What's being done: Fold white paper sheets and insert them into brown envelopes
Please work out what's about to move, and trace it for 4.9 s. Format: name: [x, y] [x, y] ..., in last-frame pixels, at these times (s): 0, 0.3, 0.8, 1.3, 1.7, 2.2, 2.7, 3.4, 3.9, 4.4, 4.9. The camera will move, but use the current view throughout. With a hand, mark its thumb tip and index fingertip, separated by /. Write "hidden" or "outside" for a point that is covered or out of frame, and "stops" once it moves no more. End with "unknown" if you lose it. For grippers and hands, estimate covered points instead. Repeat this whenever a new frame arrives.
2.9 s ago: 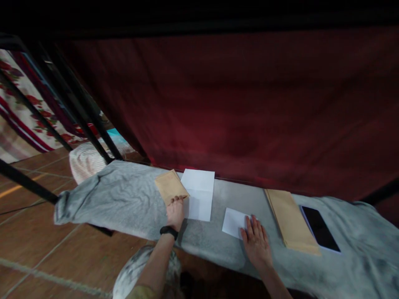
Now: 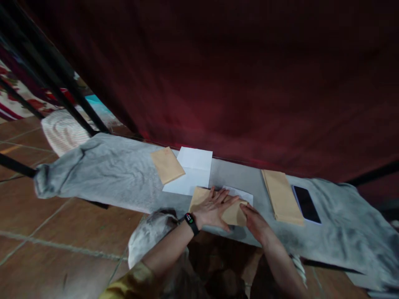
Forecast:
brown envelope: [219, 206] [216, 198] [200, 195] [206, 195] [211, 197] [212, 195] [215, 195] [218, 197] [220, 198] [241, 188] [237, 191]
small folded white paper: [240, 196] [240, 196] [244, 203] [268, 184] [263, 189] [261, 189] [260, 194] [259, 196] hidden hidden hidden
left hand: [229, 231]/[237, 198] [219, 215]/[227, 187] [201, 209]/[207, 182] [208, 210]/[212, 181] [211, 213]/[216, 184] [214, 211]/[216, 181] [215, 211]/[220, 182] [216, 211]/[226, 186] [217, 214]/[227, 188] [227, 205]/[233, 190] [235, 216]/[241, 212]

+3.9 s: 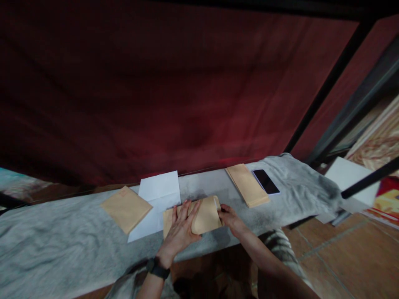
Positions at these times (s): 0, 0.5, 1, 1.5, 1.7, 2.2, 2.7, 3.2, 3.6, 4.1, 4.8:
brown envelope: [193, 218] [208, 198] [207, 201] [203, 202] [203, 203] [203, 203] [203, 203] [203, 203] [203, 203] [202, 204] [212, 196]
left hand: [198, 234]/[198, 203] [203, 220]/[203, 203] [214, 227]/[219, 219] [206, 226]/[209, 225] [204, 226]/[206, 215] [203, 228]/[207, 214] [209, 228]/[208, 215] [211, 229]/[213, 219] [209, 229]/[210, 218] [201, 226]/[197, 209] [204, 215]/[200, 199]
right hand: [215, 213]/[217, 213] [226, 208]/[226, 207] [221, 220]/[220, 219] [223, 224]/[218, 220] [214, 230]/[209, 217] [202, 201]/[197, 193] [198, 204]/[192, 198] [198, 206]/[192, 199] [206, 221]/[201, 209] [215, 234]/[210, 218] [224, 207]/[215, 208]

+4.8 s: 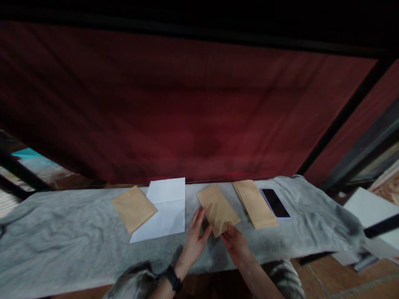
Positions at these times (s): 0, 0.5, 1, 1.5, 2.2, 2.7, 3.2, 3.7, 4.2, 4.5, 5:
brown envelope: [134, 208] [134, 208] [134, 208] [134, 208] [134, 208] [136, 208] [163, 201] [203, 209] [205, 214] [212, 221] [211, 231]
left hand: [208, 228]/[206, 210] [212, 249]/[221, 234] [215, 250]/[222, 237] [219, 221]/[219, 210] [220, 234]/[218, 218] [139, 212]/[132, 211] [166, 215]/[161, 216] [210, 232]/[207, 223] [205, 228]/[206, 227] [217, 250]/[216, 222] [216, 251]/[222, 221]
right hand: [229, 223]/[219, 222] [226, 234]/[221, 240] [227, 243]/[220, 233] [225, 253]/[219, 236] [225, 256]/[217, 244] [225, 256]/[217, 245] [224, 257]/[217, 243] [220, 225]/[215, 222] [222, 224]/[217, 224] [230, 229]/[225, 229] [228, 232]/[223, 229]

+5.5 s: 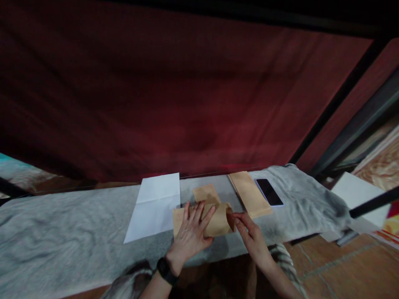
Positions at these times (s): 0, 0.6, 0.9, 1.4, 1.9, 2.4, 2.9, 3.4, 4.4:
brown envelope: [210, 204] [210, 204] [210, 204] [210, 204] [210, 204] [210, 204] [211, 209] [215, 206] [249, 191]
brown envelope: [203, 221] [208, 227] [211, 227] [187, 209] [183, 212] [124, 215] [111, 223] [127, 218] [127, 218]
left hand: [213, 237]/[216, 209] [218, 249]/[227, 220] [214, 250]/[220, 217] [185, 227]/[187, 198] [180, 231]/[184, 201] [139, 217]/[122, 199] [132, 220]/[112, 208] [163, 211]/[154, 201] [174, 221]/[178, 215]
right hand: [236, 221]/[231, 218] [225, 231]/[222, 225] [231, 225]/[223, 224] [225, 214]/[226, 212] [225, 215]/[224, 210] [214, 212]/[209, 207] [205, 210]/[205, 203] [230, 203]/[228, 204] [240, 196]/[242, 188]

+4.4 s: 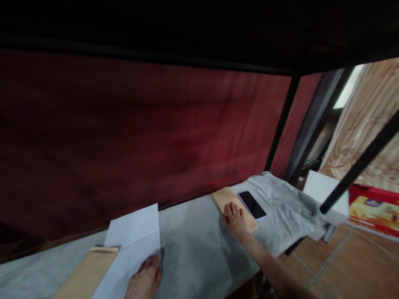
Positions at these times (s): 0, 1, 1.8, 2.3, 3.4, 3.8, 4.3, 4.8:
creased white paper sheet: [130, 252] [194, 246] [193, 246] [193, 246] [193, 240] [188, 242] stops
left hand: [153, 271]/[158, 259] [190, 262]/[183, 243] [188, 264]/[185, 244] outside/[201, 265] [175, 283]/[184, 283] [172, 273]/[180, 274] [171, 266]/[171, 263] [168, 262]/[162, 247]
right hand: [226, 216]/[227, 206] [217, 245]/[213, 235] [207, 248]/[206, 232] [219, 256]/[216, 240] [230, 253]/[222, 232] [221, 253]/[212, 243] [214, 238]/[214, 242] [212, 237]/[210, 222]

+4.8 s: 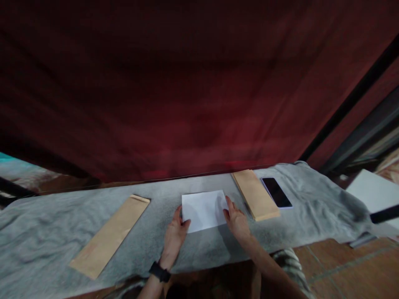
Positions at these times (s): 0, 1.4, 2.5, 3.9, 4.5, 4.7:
creased white paper sheet: [204, 210] [207, 209] [205, 211] [210, 214] [212, 212] [213, 212]
left hand: [187, 221]/[182, 208] [195, 220]/[187, 207] [189, 214]/[185, 204] [185, 229]/[201, 216] [198, 228]/[203, 225] [199, 223]/[201, 225]
right hand: [227, 211]/[227, 198] [203, 215]/[202, 203] [213, 217]/[212, 204] [224, 216]/[216, 208] [231, 226]/[224, 221] [229, 219]/[227, 217]

